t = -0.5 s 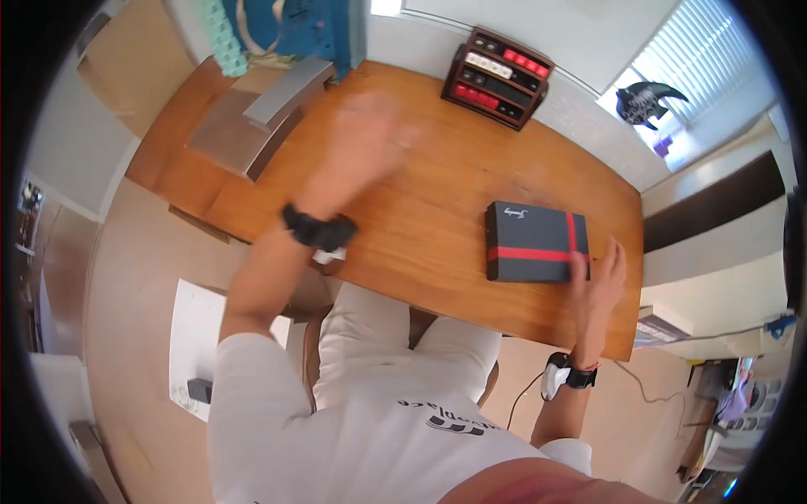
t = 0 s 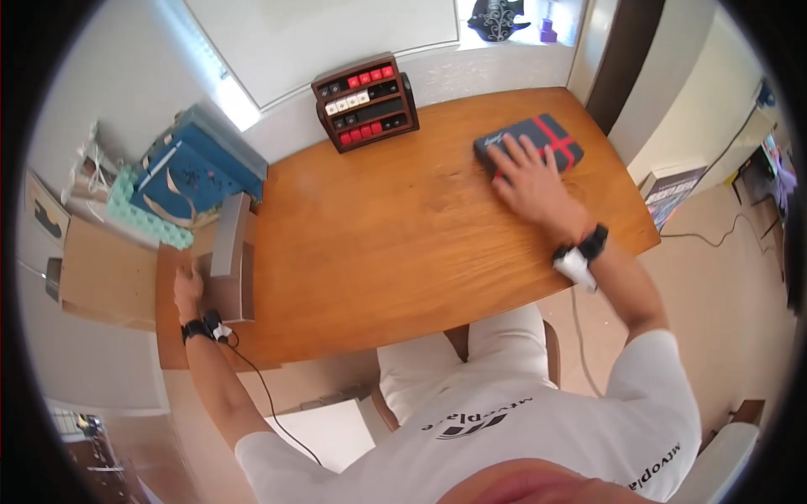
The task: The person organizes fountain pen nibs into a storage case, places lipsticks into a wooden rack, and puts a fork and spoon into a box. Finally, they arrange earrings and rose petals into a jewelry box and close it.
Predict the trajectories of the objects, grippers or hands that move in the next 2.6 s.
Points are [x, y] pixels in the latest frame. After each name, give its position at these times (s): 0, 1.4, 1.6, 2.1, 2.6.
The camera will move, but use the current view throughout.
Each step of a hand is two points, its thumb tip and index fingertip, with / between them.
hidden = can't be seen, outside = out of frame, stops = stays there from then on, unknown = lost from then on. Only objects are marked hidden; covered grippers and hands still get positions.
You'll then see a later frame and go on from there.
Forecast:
black gift box with red ribbon: [530, 149] [555, 93] stops
long silver-gray box: [230, 236] [523, 123] [526, 98] [526, 91] [480, 99]
stack of flat brown and tan boxes: [224, 275] [492, 169] [504, 144] [497, 119] [484, 125]
left hand: [196, 260]/[181, 265] [454, 145]/[429, 155] [472, 145]/[450, 146] [485, 173]/[450, 121] [479, 174]/[444, 124]
right hand: [499, 181]/[496, 145] [534, 192]/[545, 144] [545, 155]/[554, 124] [536, 127]/[552, 99] [513, 123]/[508, 92]

